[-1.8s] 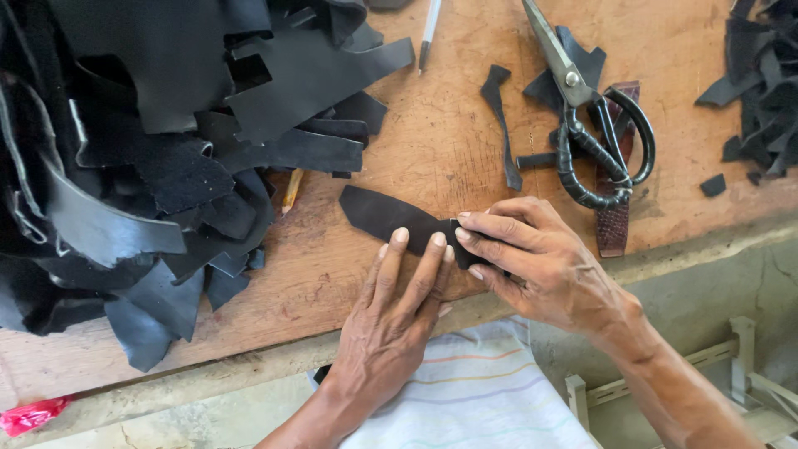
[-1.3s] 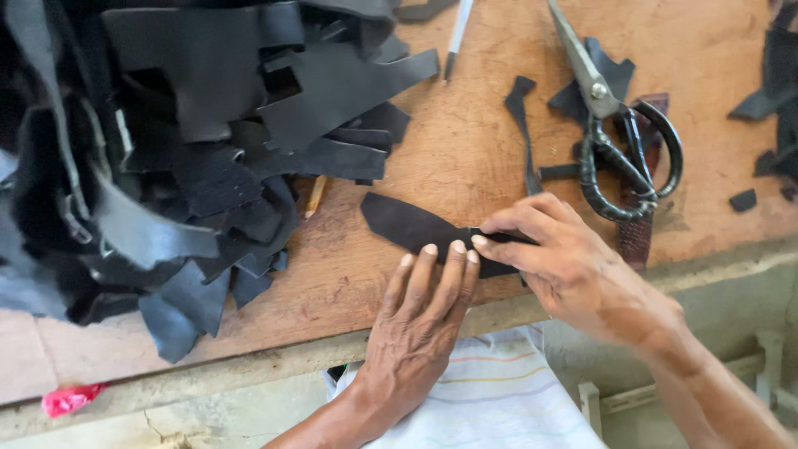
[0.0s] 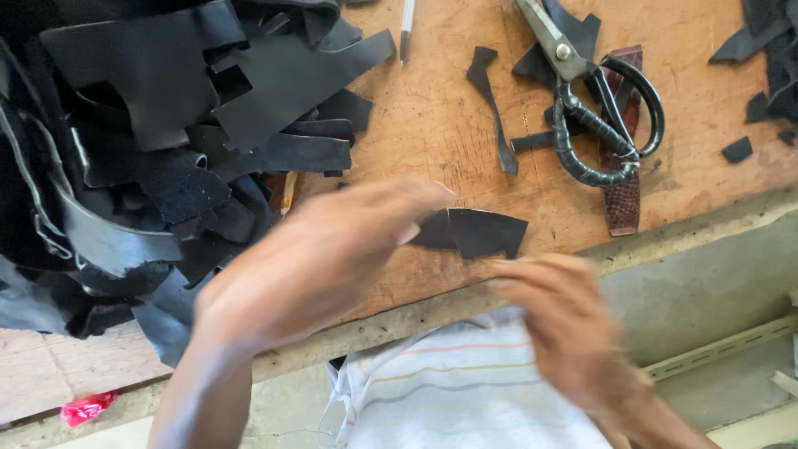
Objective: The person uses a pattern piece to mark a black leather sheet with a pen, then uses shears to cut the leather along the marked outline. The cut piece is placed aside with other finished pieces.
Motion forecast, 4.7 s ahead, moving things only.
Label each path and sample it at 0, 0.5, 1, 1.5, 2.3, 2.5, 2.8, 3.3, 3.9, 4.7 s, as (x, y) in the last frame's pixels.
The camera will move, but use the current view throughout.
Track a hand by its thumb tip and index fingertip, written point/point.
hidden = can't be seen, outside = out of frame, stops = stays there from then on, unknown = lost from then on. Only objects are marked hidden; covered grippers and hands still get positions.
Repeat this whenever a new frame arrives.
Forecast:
long curved black leather piece: (428, 232) (428, 232) (428, 232) (416, 214) outside outside stops
short notched black leather piece: (487, 233) (487, 233) (487, 233) (478, 235) outside outside stops
black-handled shears: (583, 90) (583, 90) (583, 90) (583, 90) (583, 90) (583, 90) (583, 90) (583, 90) (583, 90) (690, 78)
left hand: (396, 243)/(436, 195) (318, 268)/(308, 282) (347, 255)/(335, 250) (386, 218)/(399, 199) outside outside outside outside outside (531, 144)/(514, 27)
right hand: (532, 299)/(513, 279) (591, 238)/(576, 241) (572, 228)/(565, 228) (494, 242)/(493, 207) outside outside outside outside outside (686, 144)/(708, 88)

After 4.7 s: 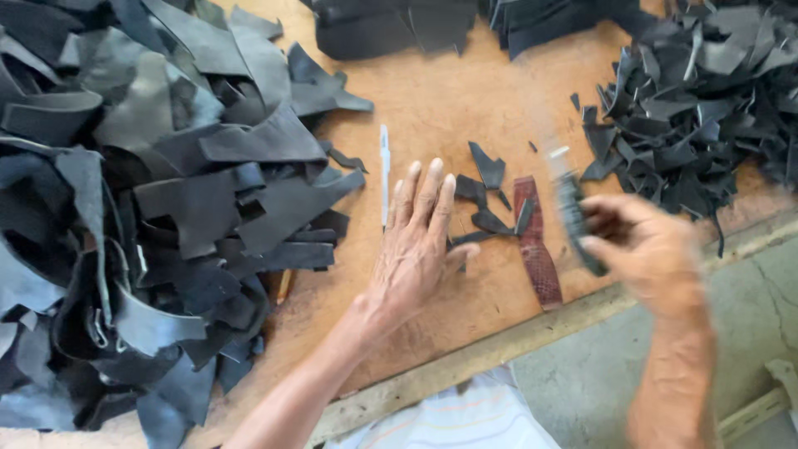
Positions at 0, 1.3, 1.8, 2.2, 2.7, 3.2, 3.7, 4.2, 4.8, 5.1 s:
black-handled shears: (569, 200) (444, 276) (444, 276) (444, 276) (444, 276) (447, 264) (531, 245) (504, 267) stops
maroon textured pattern strip: (534, 243) (530, 239) (650, 205) (683, 138) (517, 167) stops
angular black leather scrap: (486, 168) (449, 117) (460, 111) hidden hidden hidden hidden hidden hidden hidden
long jagged black leather offcut: (293, 212) (293, 212) (293, 212) (293, 212) (296, 195) (271, 250) (362, 255) (395, 251) hidden hidden
bunch of black leather offcuts: (143, 243) (143, 243) (143, 243) (143, 243) (143, 243) (143, 243) (143, 243) (143, 243) (179, 234) (113, 209)
left hand: (469, 247)/(444, 176) (482, 224)/(446, 114) (548, 205)/(499, 96) (589, 175)/(608, 116) (338, 242)/(333, 211) (271, 266)/(241, 268) (345, 259)/(323, 216) (363, 300)/(365, 271) (43, 339)/outside (126, 264)/(18, 225)
right hand: (578, 243)/(582, 206) (529, 280)/(553, 234) (654, 257)/(677, 209) (634, 226)/(682, 191) (423, 234)/(427, 192) (438, 270)/(435, 224) (528, 248)/(521, 208) (422, 221)/(414, 179) (222, 218)/(177, 179) (44, 205)/outside

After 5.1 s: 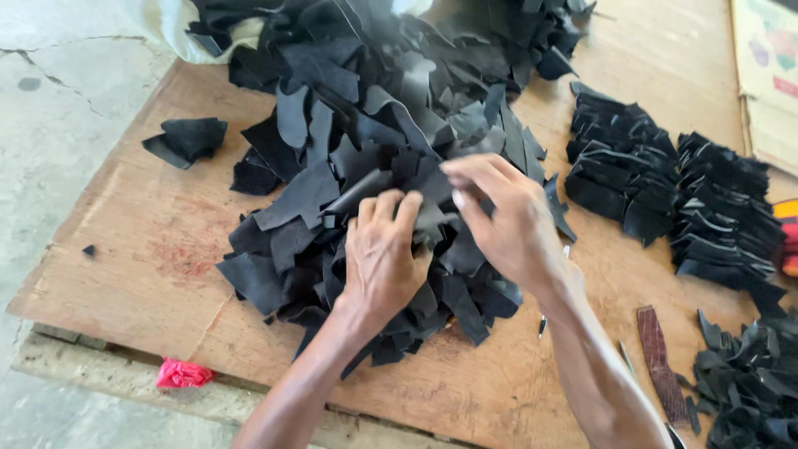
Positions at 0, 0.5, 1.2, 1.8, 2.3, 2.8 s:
bunch of black leather offcuts: (405, 200) (391, 194) (328, 177) (335, 194) stops
broad dark gray leather offcut: hidden hidden hidden (487, 297) (497, 295) (449, 260)
small tapered black leather piece: hidden hidden hidden (522, 317) (519, 318) (583, 280)
left hand: (428, 248)/(420, 192) (378, 229)/(370, 201) (339, 198)/(281, 151) (300, 191)/(289, 174) (475, 310)/(464, 276) (436, 252)/(429, 234)
right hand: (457, 197)/(447, 171) (375, 158)/(385, 125) (492, 196)/(490, 148) (505, 348)/(516, 323) (512, 355)/(544, 298) (591, 314)/(583, 279)

